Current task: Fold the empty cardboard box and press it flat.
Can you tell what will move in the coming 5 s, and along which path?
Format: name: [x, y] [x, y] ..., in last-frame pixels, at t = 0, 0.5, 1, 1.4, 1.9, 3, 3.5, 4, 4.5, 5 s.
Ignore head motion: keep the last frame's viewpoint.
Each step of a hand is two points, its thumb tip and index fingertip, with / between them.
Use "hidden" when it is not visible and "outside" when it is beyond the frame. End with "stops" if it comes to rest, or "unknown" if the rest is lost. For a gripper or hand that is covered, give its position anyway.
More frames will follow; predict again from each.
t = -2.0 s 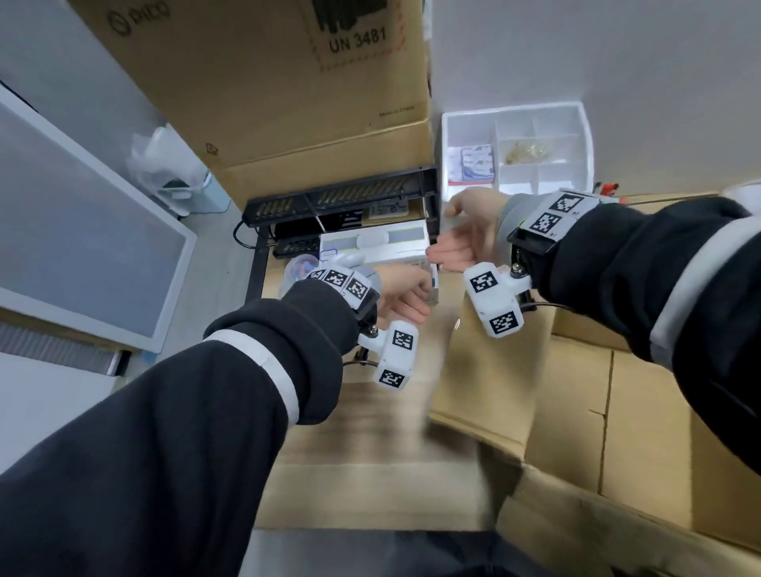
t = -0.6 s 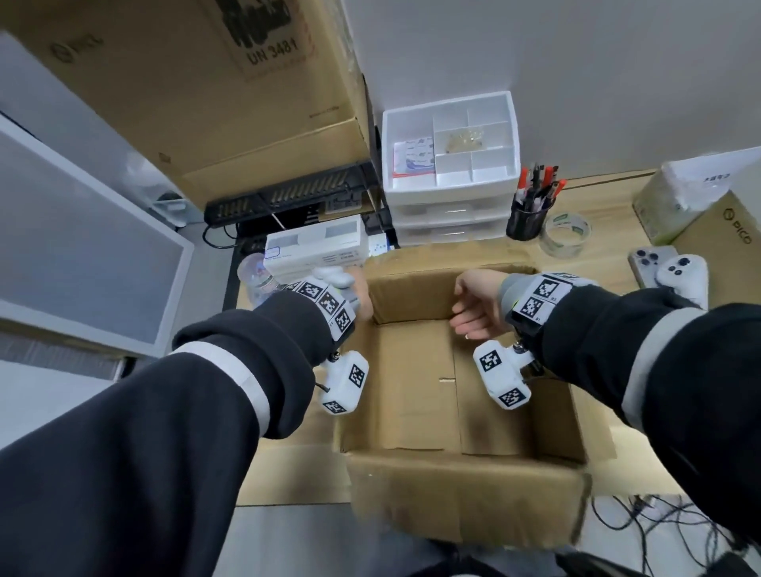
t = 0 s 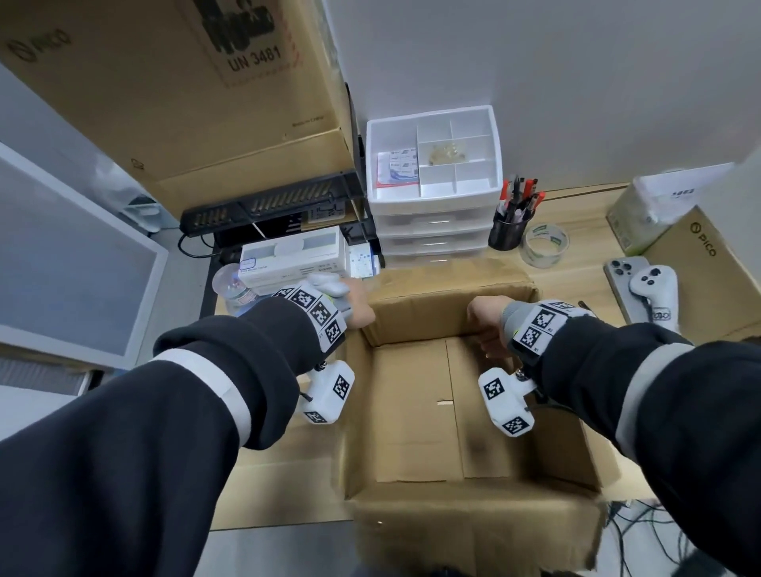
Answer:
brown SF Express cardboard box: hidden [460, 420] [462, 418] [469, 407] [470, 401] [476, 406] [499, 420] [533, 391] [555, 377] [513, 378]
right hand: [473, 321]/[471, 330] [464, 361]/[472, 370] [475, 362]/[476, 364] [462, 371]/[465, 386] [478, 363]/[483, 374] [473, 364]/[478, 364] unknown

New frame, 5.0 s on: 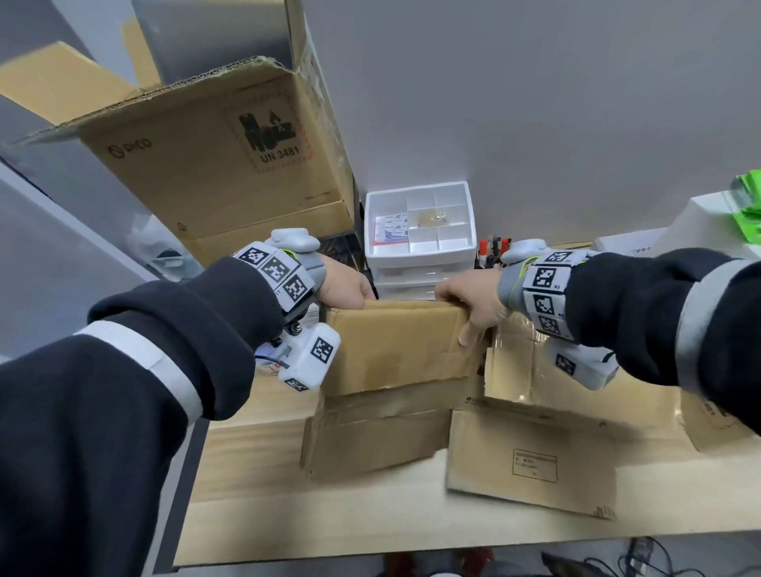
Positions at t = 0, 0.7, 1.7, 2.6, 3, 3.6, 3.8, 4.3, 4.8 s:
brown SF Express cardboard box: [476, 399] [459, 398] [445, 403] [447, 416] [447, 412] [436, 416] stops
left hand: [368, 318]/[363, 331] [317, 333]/[319, 334] [344, 307]/[323, 322] [354, 313]/[345, 309] [359, 290]/[361, 280] [353, 280]/[367, 278] [352, 279]/[363, 272] [349, 286]/[358, 275] [347, 291]/[356, 277]
right hand: [462, 349]/[444, 309] [464, 343]/[450, 317] [455, 352]/[436, 328] [463, 361]/[436, 321] [477, 358]/[467, 311] [460, 429]/[472, 365] [446, 446]/[468, 357] [483, 406]/[459, 352] [465, 300]/[455, 264]

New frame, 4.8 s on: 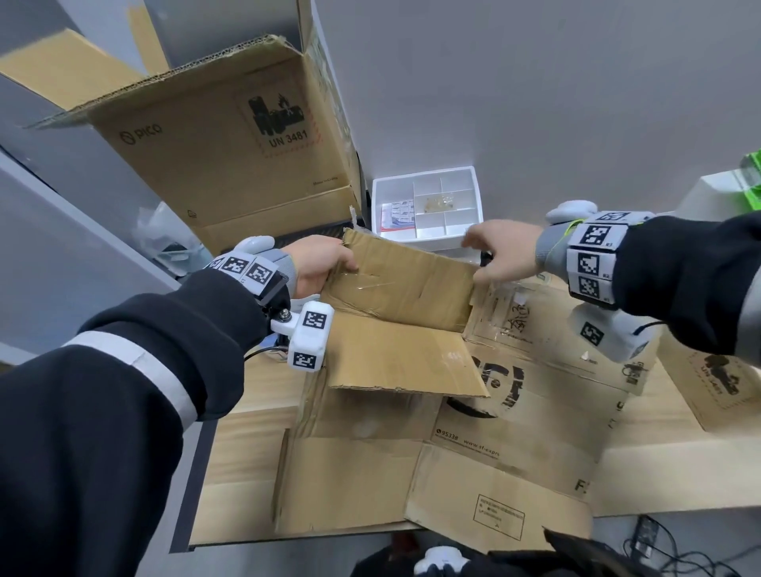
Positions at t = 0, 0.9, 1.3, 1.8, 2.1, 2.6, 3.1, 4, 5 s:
brown SF Express cardboard box: [446, 393] [447, 389] [454, 387] [450, 393] [445, 390] [449, 381] [445, 389] [434, 370] [475, 388]
left hand: [356, 273]/[364, 260] [362, 274]/[364, 268] [365, 248]/[362, 271] [340, 295]/[356, 288] [329, 295]/[347, 288] [313, 300]/[342, 290] [321, 288]/[337, 289] [320, 279]/[337, 271] [490, 338]/[476, 308]
right hand: [473, 280]/[462, 246] [435, 299]/[428, 249] [440, 274]/[453, 275] [493, 321]/[492, 296] [532, 334]/[517, 323] [497, 313]/[498, 327] [474, 308]/[479, 330] [501, 308]/[508, 292] [516, 300]/[519, 291]

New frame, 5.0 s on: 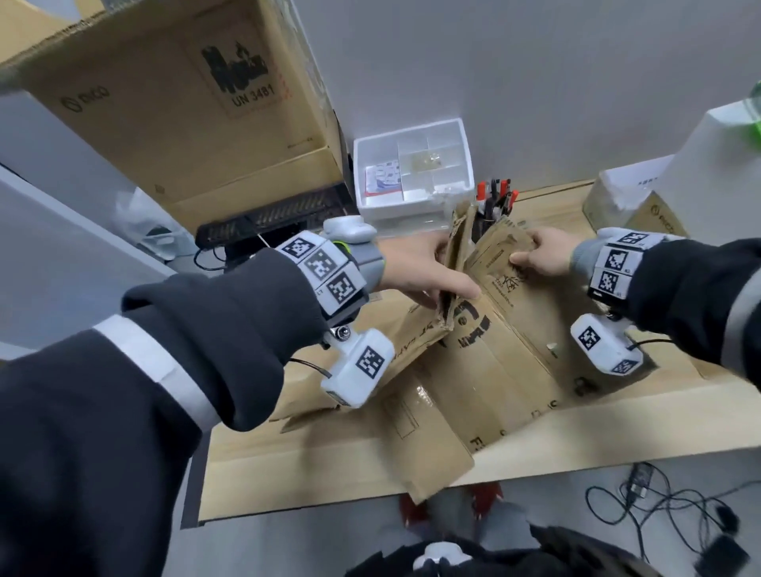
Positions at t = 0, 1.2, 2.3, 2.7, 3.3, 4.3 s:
brown SF Express cardboard box: [470, 351] [481, 405] [454, 413] [452, 408] [456, 413] [462, 415]
left hand: [482, 298]/[467, 268] [461, 410]/[449, 399] [433, 401]/[407, 431] [433, 396]/[408, 432] [432, 386]/[409, 379] [459, 395]/[421, 366]
right hand: [509, 258]/[512, 249] [565, 351]/[568, 331] [471, 395]/[502, 401] stops

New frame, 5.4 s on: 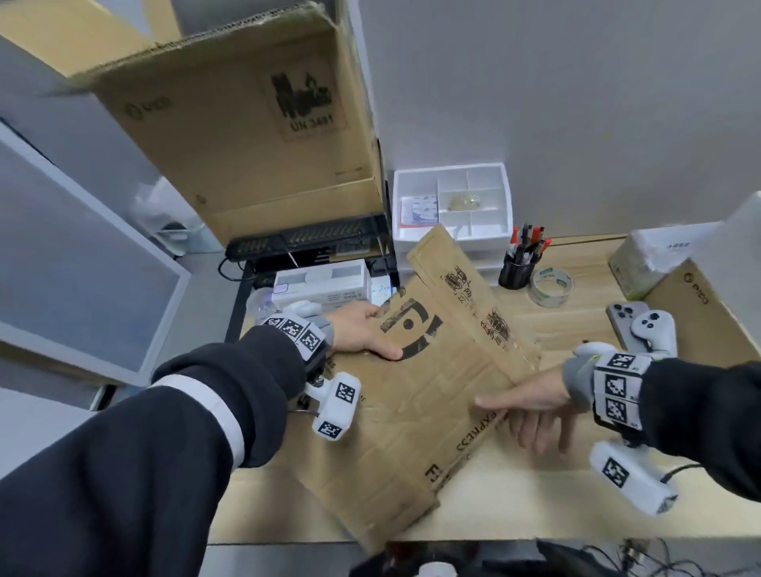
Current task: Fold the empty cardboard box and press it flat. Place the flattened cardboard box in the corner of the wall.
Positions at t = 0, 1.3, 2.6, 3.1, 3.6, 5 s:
brown SF Express cardboard box: [410, 387] [148, 544] hidden hidden hidden outside
left hand: [402, 357]/[393, 337] outside unknown
right hand: [474, 404]/[515, 436] outside unknown

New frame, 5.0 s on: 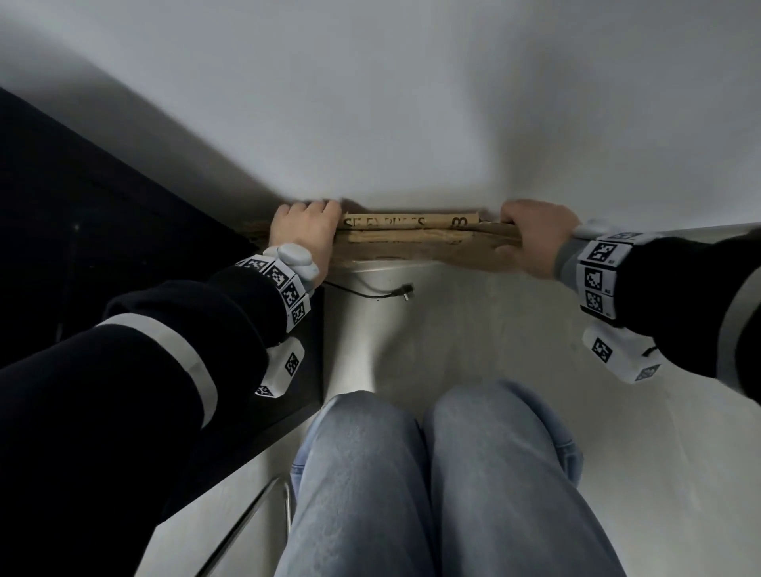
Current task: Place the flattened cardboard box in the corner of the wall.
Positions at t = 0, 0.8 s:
brown SF Express cardboard box: [404, 238] [377, 253]
left hand: [312, 250]/[329, 219] [310, 254]/[303, 251]
right hand: [497, 251]/[506, 233] [444, 254]/[449, 236]

